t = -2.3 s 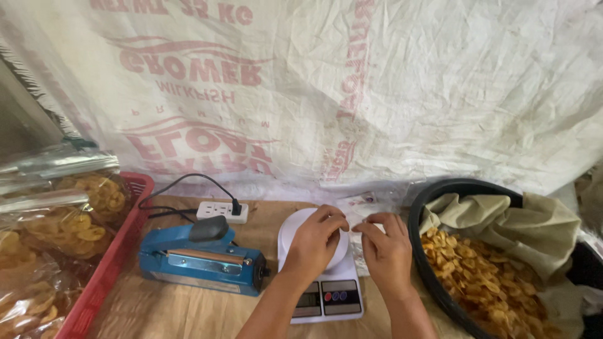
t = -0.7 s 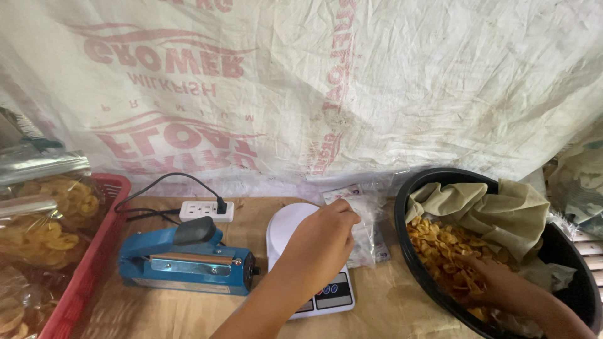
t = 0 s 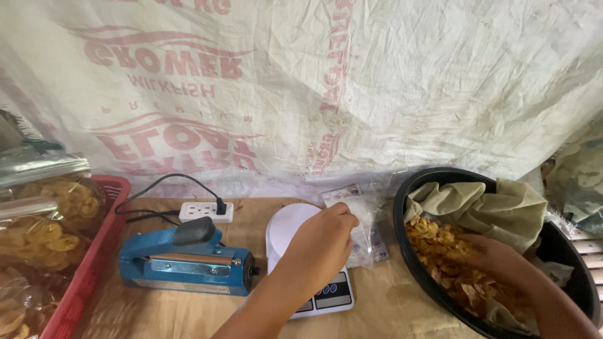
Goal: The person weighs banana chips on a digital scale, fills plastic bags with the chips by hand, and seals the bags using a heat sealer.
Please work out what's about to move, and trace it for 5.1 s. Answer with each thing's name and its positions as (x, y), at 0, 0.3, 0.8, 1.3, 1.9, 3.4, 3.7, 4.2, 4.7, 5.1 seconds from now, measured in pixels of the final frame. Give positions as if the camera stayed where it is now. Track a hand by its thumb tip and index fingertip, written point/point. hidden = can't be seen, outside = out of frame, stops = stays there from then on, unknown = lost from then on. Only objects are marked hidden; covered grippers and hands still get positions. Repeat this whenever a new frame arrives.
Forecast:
handful of banana chips: hidden hidden (466, 249) (384, 220) (361, 216) (347, 245) (354, 254) (349, 249) hidden hidden
handful of banana chips: hidden hidden hidden hidden hidden (451, 247) (434, 218) (362, 219) hidden hidden
left hand: (347, 239)/(356, 228) (342, 237)/(351, 225) (339, 235)/(348, 223) (350, 235)/(359, 216) (351, 228)/(355, 207) (344, 231)/(357, 209) (358, 244)/(367, 220) (357, 234)/(362, 213) (349, 231)/(357, 209) (348, 229)/(356, 208)
right hand: (458, 258)/(460, 235) (453, 268)/(461, 243) (458, 252)/(457, 242) (391, 221)/(383, 200) (366, 223)/(355, 200) (449, 254)/(447, 242) (436, 222)/(427, 210) (377, 240)/(355, 217) (391, 219)/(384, 207) (417, 247)/(418, 210)

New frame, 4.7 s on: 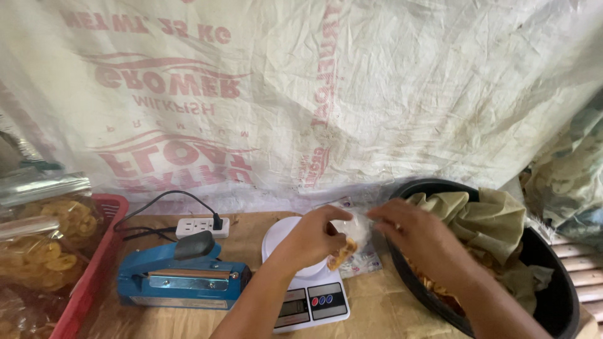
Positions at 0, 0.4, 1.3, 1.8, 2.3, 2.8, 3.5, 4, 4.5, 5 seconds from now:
small clear plastic bag: (346, 243) (343, 241) (345, 246) (346, 248) (349, 246) (352, 247) (342, 249) (329, 237) stops
handful of banana chips: hidden hidden hidden hidden (455, 257) (378, 222) (344, 242) hidden hidden hidden
left hand: (342, 240)/(349, 219) (341, 238)/(348, 218) (344, 243)/(352, 222) (346, 248)/(353, 226) (348, 245)/(356, 223) (349, 247)/(354, 225) (322, 240)/(336, 233) (321, 232)/(328, 223) stops
right hand: (381, 228)/(374, 217) (407, 257)/(407, 222) (443, 274)/(434, 264) (455, 265)/(447, 257) (449, 264)/(447, 252) (375, 233)/(368, 211) (349, 228)/(354, 244) (409, 239)/(409, 225) (408, 266)/(399, 237) (449, 257)/(442, 248)

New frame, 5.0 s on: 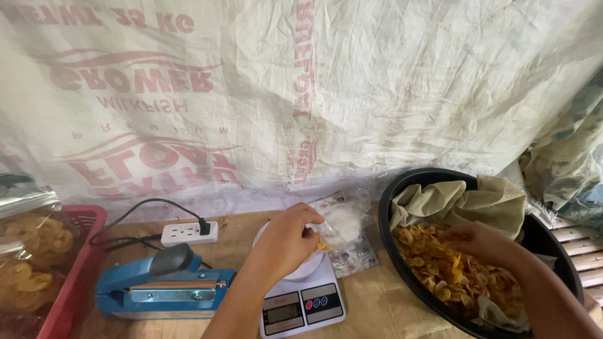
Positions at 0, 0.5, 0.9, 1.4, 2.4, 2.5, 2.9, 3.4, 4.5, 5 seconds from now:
small clear plastic bag: (320, 239) (322, 239) (322, 240) (328, 246) (323, 248) (322, 247) (324, 249) (305, 235) (322, 234) (304, 249)
left hand: (311, 233)/(318, 222) (313, 235)/(321, 223) (312, 235)/(320, 223) (320, 241)/(328, 227) (316, 238)/(325, 219) (315, 238)/(326, 220) (303, 233)/(318, 225) (297, 226)/(307, 217) (297, 239)/(311, 239) (277, 234)/(280, 232)
right hand: (447, 247)/(439, 237) (437, 258)/(437, 237) (439, 266)/(441, 244) (441, 235)/(438, 227) (331, 225)/(330, 216) (333, 231)/(332, 218) (345, 230)/(336, 231) (367, 314)/(362, 300) (341, 216)/(328, 211) (341, 230)/(326, 223)

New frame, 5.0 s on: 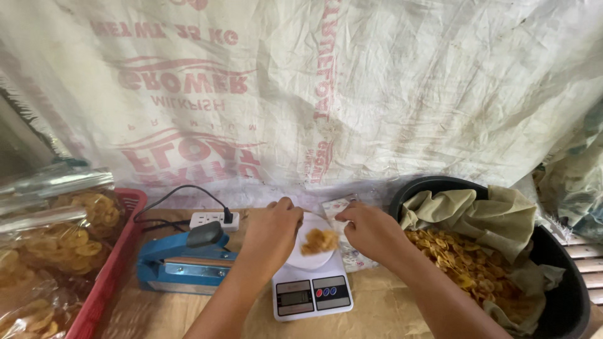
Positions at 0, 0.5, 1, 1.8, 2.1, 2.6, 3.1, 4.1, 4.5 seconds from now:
small clear plastic bag: (318, 238) (304, 244) (307, 243) (305, 241) (301, 239) (307, 240) stops
yellow banana chip piece: hidden hidden hidden hidden hidden (320, 262) (319, 259) (413, 224) (442, 230)
left hand: (295, 224)/(297, 222) (287, 276)/(297, 260) (288, 270)/(298, 261) (297, 279)/(306, 252) (293, 277)/(303, 250) (307, 269)/(310, 254) (313, 274)/(316, 260) (403, 218)/(405, 208) (434, 230)/(436, 222)
right hand: (353, 224)/(340, 219) (337, 262)/(323, 250) (375, 247)/(367, 236) (324, 263)/(317, 249) (313, 255)/(309, 243) (327, 266)/(323, 258) (323, 267)/(318, 253) (422, 234)/(419, 215) (449, 233)/(444, 219)

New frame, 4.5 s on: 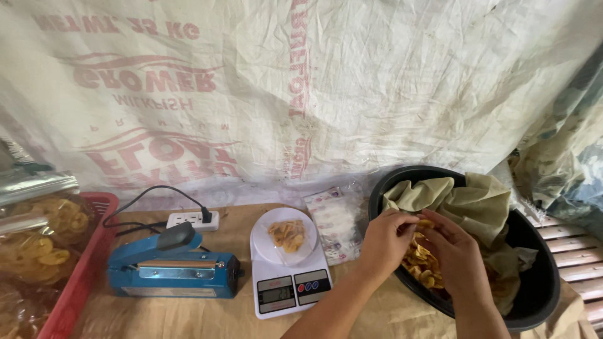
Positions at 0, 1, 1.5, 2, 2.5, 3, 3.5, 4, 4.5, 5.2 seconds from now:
small clear plastic bag: (287, 238) (287, 238) (287, 238) (287, 238) (287, 238) (287, 238) (285, 240) (292, 269) (293, 241) (283, 242)
yellow banana chip piece: (422, 225) (417, 229) (411, 231) (386, 257) (289, 260) (289, 260) (289, 256) hidden hidden hidden
left hand: (414, 226)/(416, 218) (408, 247)/(411, 230) (404, 236)/(404, 228) (268, 264)/(277, 251) (260, 297)/(271, 282) (268, 300)/(285, 282) (282, 286)/(291, 267) (263, 259)/(270, 242) (264, 251)/(271, 237) (256, 292)/(274, 273)
right hand: (430, 228)/(425, 214) (424, 229)/(414, 218) (421, 234)/(419, 223) (394, 264)/(392, 255) (319, 276)/(317, 265) (362, 275)/(357, 257) (320, 286)/(300, 257) (314, 246)/(326, 245) (317, 240)/(321, 239) (339, 287)/(335, 273)

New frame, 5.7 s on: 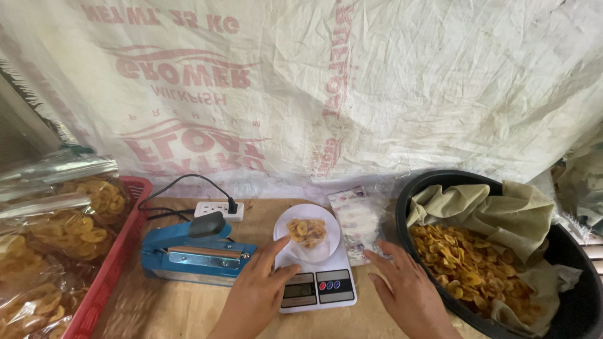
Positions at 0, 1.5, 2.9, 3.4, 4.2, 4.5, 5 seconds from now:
small clear plastic bag: (307, 235) (336, 234) (324, 243) (318, 242) (311, 244) (305, 252) (297, 266)
left hand: (281, 282)/(296, 267) (321, 223)/(311, 197) (300, 226)/(313, 225) (296, 225)/(308, 224) (290, 222)/(296, 221) (261, 229)/(271, 229) (269, 244)/(277, 242)
right hand: (373, 277)/(367, 249) (358, 220)/(344, 221) (346, 225)/(336, 225) (343, 228)/(336, 226) (333, 232)/(324, 225) (323, 233)/(313, 233) (323, 243)/(310, 245)

